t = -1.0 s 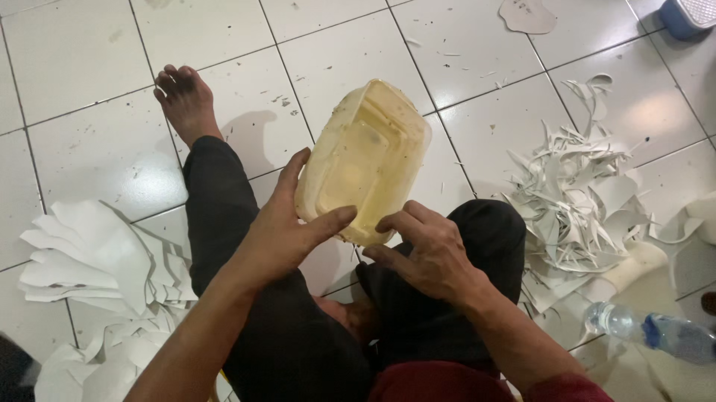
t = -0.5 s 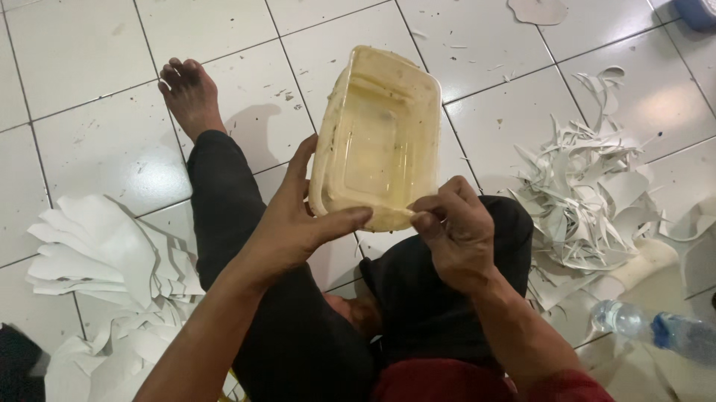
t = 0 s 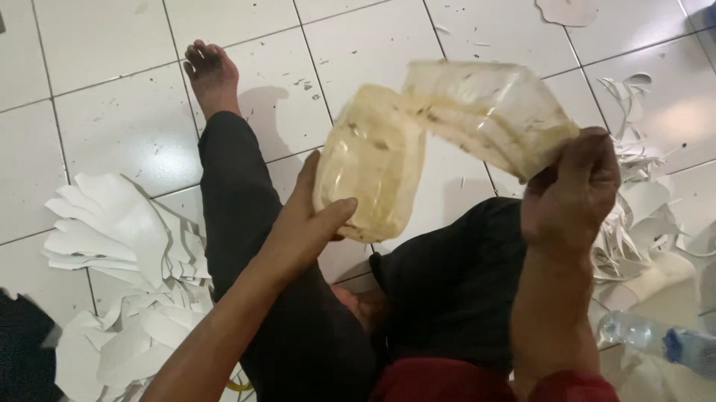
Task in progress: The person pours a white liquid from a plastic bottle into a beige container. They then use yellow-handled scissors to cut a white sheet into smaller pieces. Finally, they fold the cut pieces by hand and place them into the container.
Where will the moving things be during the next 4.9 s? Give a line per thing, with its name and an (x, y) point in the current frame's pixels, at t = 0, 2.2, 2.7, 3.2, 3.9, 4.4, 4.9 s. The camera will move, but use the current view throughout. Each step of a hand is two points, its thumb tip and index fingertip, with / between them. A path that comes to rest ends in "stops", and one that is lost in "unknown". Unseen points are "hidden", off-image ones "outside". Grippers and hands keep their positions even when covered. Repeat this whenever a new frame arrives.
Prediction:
beige plastic container: (369, 164) (369, 215) (359, 222) (355, 203) (338, 162) stops
clear yellowish plastic tub: (490, 114) (670, 224) stops
white plastic jug with handle: hidden outside (700, 125) (636, 71) (483, 132) (506, 146) (505, 151)
left hand: (353, 206)/(329, 146) (339, 218)/(339, 199) (321, 235)/(321, 212) (308, 198)/(309, 194) (403, 127)/(390, 93) (515, 99)/(491, 71) (513, 98)/(483, 73)

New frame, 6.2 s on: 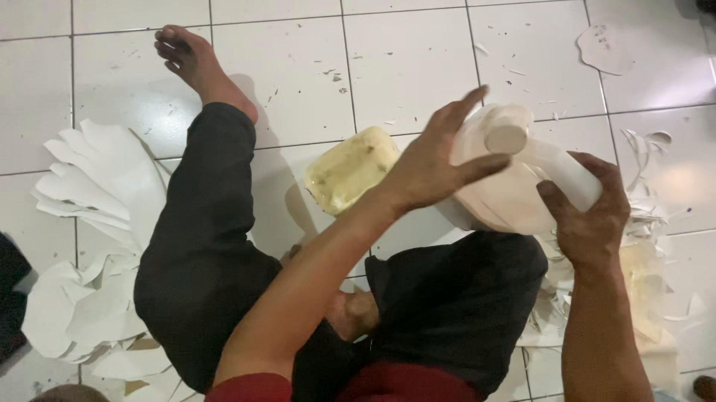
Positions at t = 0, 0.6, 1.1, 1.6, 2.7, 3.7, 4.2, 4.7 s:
beige plastic container: (351, 170) (351, 170) (351, 170) (351, 170) (351, 170) (319, 123) (288, 108) (270, 108)
white plastic jug with handle: (512, 176) (500, 173) (525, 182) (512, 173) (507, 178) (463, 160) (398, 138) (353, 135)
white screw cap: (506, 136) (367, 241) (359, 245) (351, 250) stops
left hand: (506, 162)/(486, 93) (370, 261)/(370, 244) (509, 147)/(515, 101) (465, 109)/(459, 114) (640, 67)/(660, 33) (288, 168)/(269, 138) (263, 146)/(247, 124) (241, 136)/(222, 124)
right hand: (544, 183)/(573, 159) (544, 180)/(575, 160) (545, 181)/(574, 162) (543, 181)/(573, 161) (544, 184)/(576, 167) (492, 166)/(507, 124) (410, 133)/(406, 88) (352, 118)/(340, 82)

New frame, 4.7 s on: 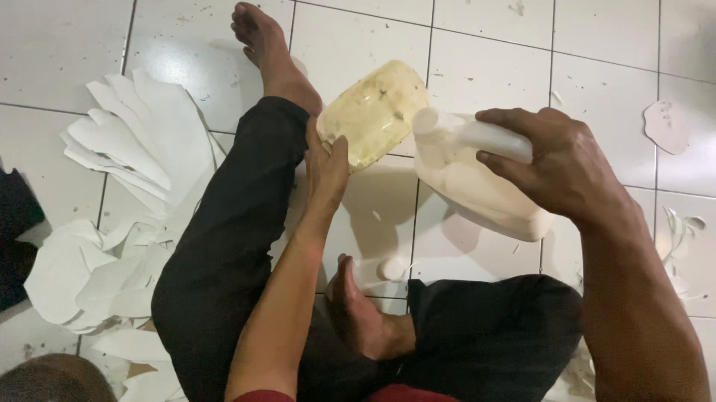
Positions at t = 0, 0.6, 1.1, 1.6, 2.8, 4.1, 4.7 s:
beige plastic container: (371, 115) (342, 117) (351, 130) (354, 137) (375, 137) (438, 194) (455, 198)
white plastic jug with handle: (481, 175) (446, 170) (450, 182) (442, 184) (468, 194) (617, 238) (633, 256)
left hand: (338, 138)/(310, 118) (317, 144)/(290, 126) (329, 156)/(304, 134) (332, 166)/(309, 141) (344, 172)/(325, 142) (395, 198)/(367, 176) (395, 281)/(403, 262)
right hand: (489, 159)/(482, 118) (435, 144)/(424, 114) (428, 151)/(422, 125) (421, 157)/(410, 132) (445, 164)/(436, 138) (665, 243)/(677, 213) (679, 267)/(696, 251)

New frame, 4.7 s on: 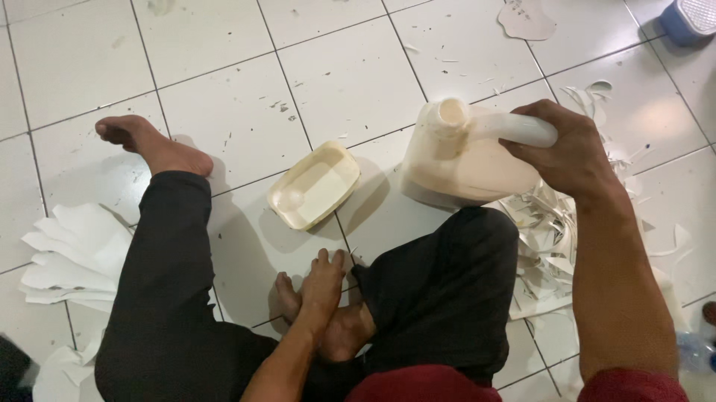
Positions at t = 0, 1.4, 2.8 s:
white plastic jug with handle: (470, 154) (495, 156) (488, 149)
left hand: (340, 274)/(340, 254) (502, 121)/(472, 86) (455, 165)/(431, 98)
right hand: (503, 144)/(511, 124) (518, 149)/(523, 124) (504, 145)/(509, 127)

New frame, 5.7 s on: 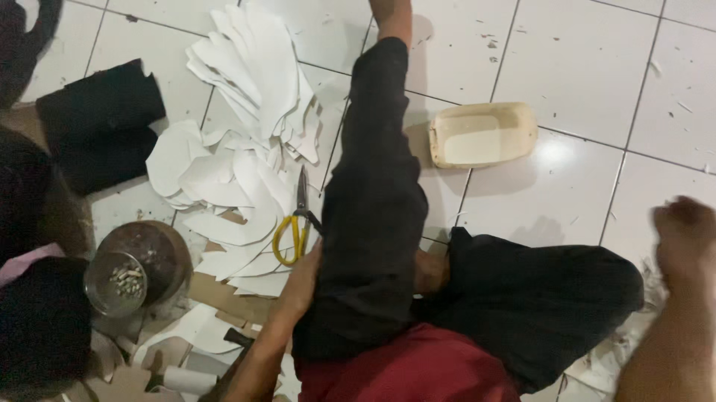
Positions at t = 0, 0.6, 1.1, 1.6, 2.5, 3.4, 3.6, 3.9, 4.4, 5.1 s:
beige plastic container: (483, 135) (483, 135) (483, 135) (483, 135) (503, 159) (528, 176) (530, 176) (529, 175) (528, 179) (528, 159)
stack of white cut sheets: (252, 73) (252, 73) (252, 73) (252, 73) (251, 73) (249, 61) (251, 64) (255, 65) (278, 71) (270, 73)
left hand: (326, 254)/(330, 236) (316, 266)/(326, 260) (297, 290)/(298, 279) (318, 267)/(321, 258) (256, 114)/(237, 122) (269, 88)/(240, 101) (272, 86)/(235, 101) (288, 93)/(246, 99) (278, 105)/(248, 73) (297, 114)/(260, 98)
right hand: (629, 211)/(640, 201) (509, 217)/(518, 211) (510, 220)/(519, 213) (504, 166)/(519, 172) (526, 179)/(527, 184) (558, 190)/(560, 184) (561, 186)/(563, 180) (559, 186)/(560, 182) (560, 185)/(574, 179) (568, 161)/(572, 155)

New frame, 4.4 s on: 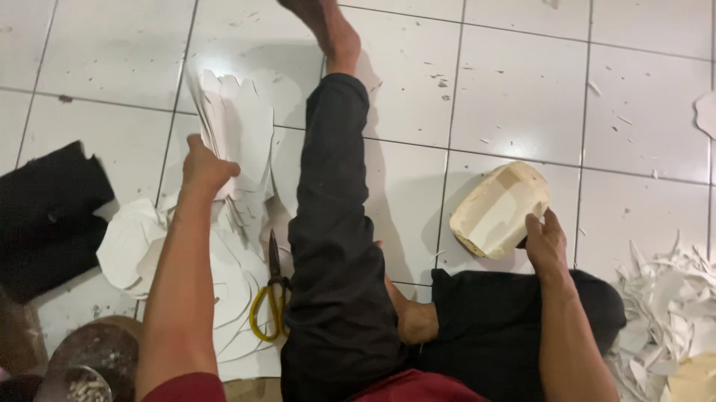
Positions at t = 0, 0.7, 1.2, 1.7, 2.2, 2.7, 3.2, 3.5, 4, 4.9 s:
beige plastic container: (499, 210) (495, 195) (429, 145) (414, 132) stops
stack of white cut sheets: (233, 128) (228, 132) (224, 115) stops
pile of white trimmings: (666, 313) (666, 313) (666, 313) (666, 313) (666, 313) (666, 313) (666, 313) (666, 313) (672, 317) (709, 321)
left hand: (236, 171)/(199, 142) (257, 181)/(215, 169) (334, 186)/(316, 162) (357, 161)/(325, 128) (357, 149)/(324, 112) (364, 126)/(326, 93) (348, 124)/(308, 86) (344, 126)/(307, 83) (350, 130)/(311, 90) (343, 132)/(308, 91)
right hand: (530, 214)/(542, 205) (534, 196)/(536, 185) (471, 155)/(476, 146) (474, 145)/(478, 133) (548, 162)/(569, 149) (627, 156)/(657, 151) (591, 77)/(611, 67) (676, 191)/(696, 186) (588, 277)/(621, 257) (660, 308)/(655, 304)

